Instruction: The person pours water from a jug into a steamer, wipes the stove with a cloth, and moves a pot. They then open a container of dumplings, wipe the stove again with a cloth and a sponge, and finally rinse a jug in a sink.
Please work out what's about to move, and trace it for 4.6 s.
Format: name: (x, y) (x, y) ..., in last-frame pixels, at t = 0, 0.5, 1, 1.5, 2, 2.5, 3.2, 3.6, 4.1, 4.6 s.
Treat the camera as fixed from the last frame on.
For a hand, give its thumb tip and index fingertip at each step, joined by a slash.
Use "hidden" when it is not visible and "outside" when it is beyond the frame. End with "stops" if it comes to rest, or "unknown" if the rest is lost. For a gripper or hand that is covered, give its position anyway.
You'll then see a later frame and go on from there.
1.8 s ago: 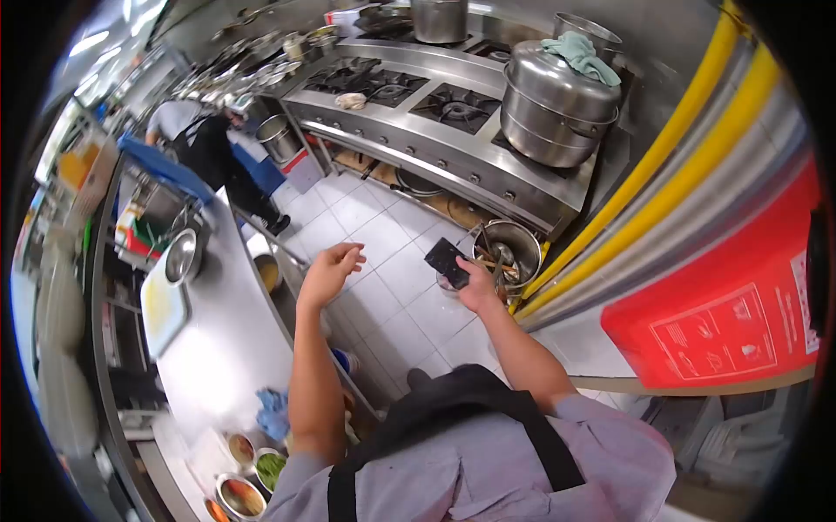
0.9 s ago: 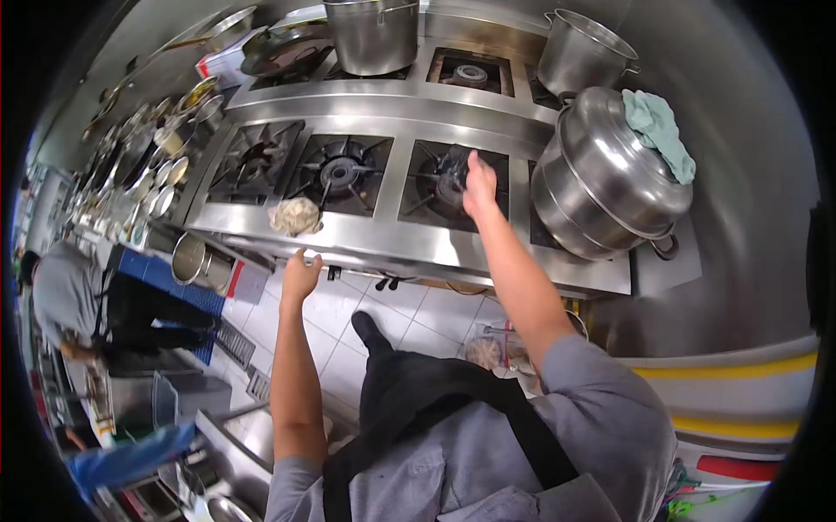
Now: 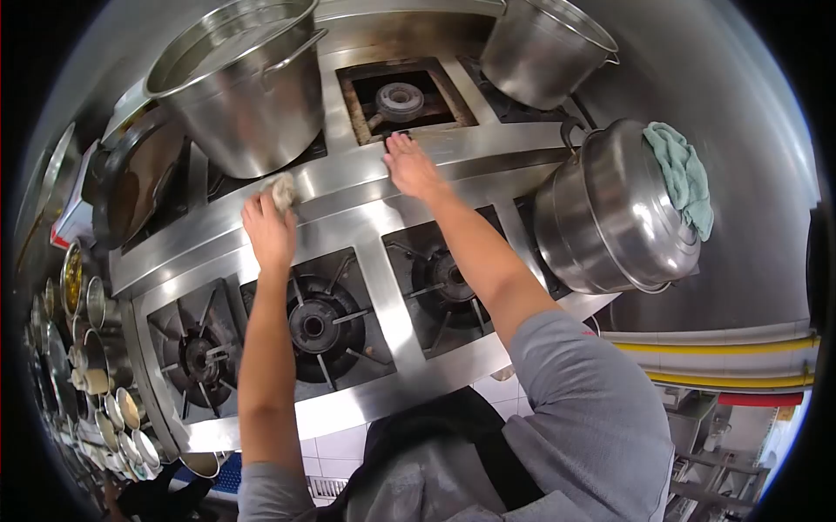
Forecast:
black scouring pad: (398, 138) (403, 137) (433, 135) (409, 135) (485, 128) (450, 63) (457, 78) (454, 74) (481, 114) (474, 105)
beige crumpled cloth: (277, 193) (300, 178) (313, 170) (321, 170) stops
left hand: (287, 210)/(270, 191) (306, 170)/(298, 169) (330, 177)/(326, 171) (339, 175)/(335, 166) stops
right hand: (401, 147)/(410, 131) (400, 146)/(406, 130) (426, 140)/(436, 128) (407, 144)/(410, 130) (469, 134)/(475, 122) (442, 71)/(445, 67) (448, 83)/(451, 76) (448, 80)/(450, 78) (471, 118)/(473, 107) (466, 109)/(467, 99)

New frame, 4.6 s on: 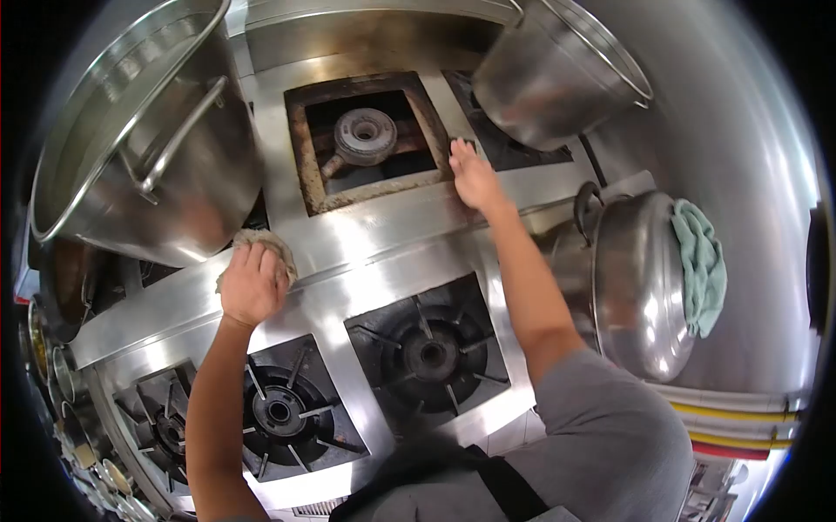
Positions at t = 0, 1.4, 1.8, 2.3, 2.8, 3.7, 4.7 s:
black scouring pad: (462, 147) (278, 105) (280, 123) (279, 93) (275, 132) (279, 164) (288, 194)
right hand: (451, 153)/(454, 137) (272, 117)/(271, 102) (277, 135)/(276, 116) (277, 97)/(277, 95) (280, 150)/(272, 131) (292, 174)/(278, 158) (302, 200)/(284, 181)

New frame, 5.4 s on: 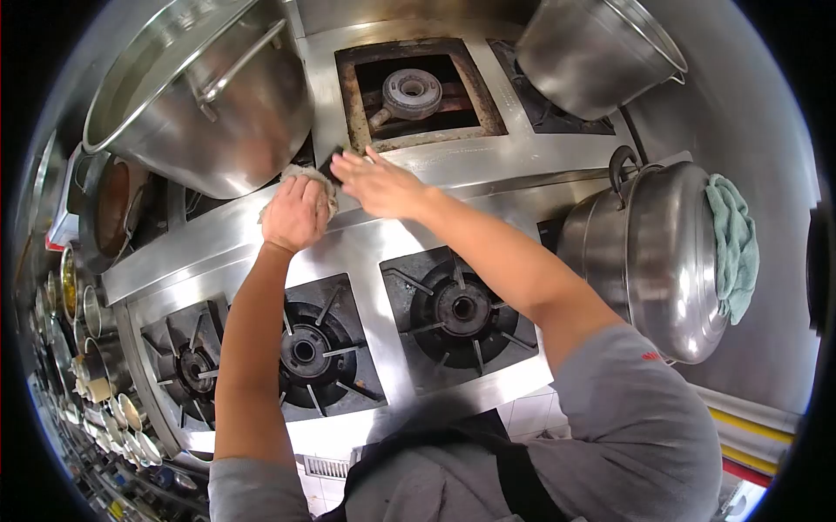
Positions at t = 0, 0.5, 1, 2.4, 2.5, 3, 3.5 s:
black scouring pad: (336, 164) (331, 151) (406, 152) (426, 144) (385, 155) (508, 137) (436, 143)
right hand: (344, 182)/(335, 158) (339, 172)/(340, 144) (382, 178)/(389, 150) (421, 159)/(431, 138) (395, 169)/(399, 146) (479, 152)/(484, 130) (441, 160)/(448, 136)

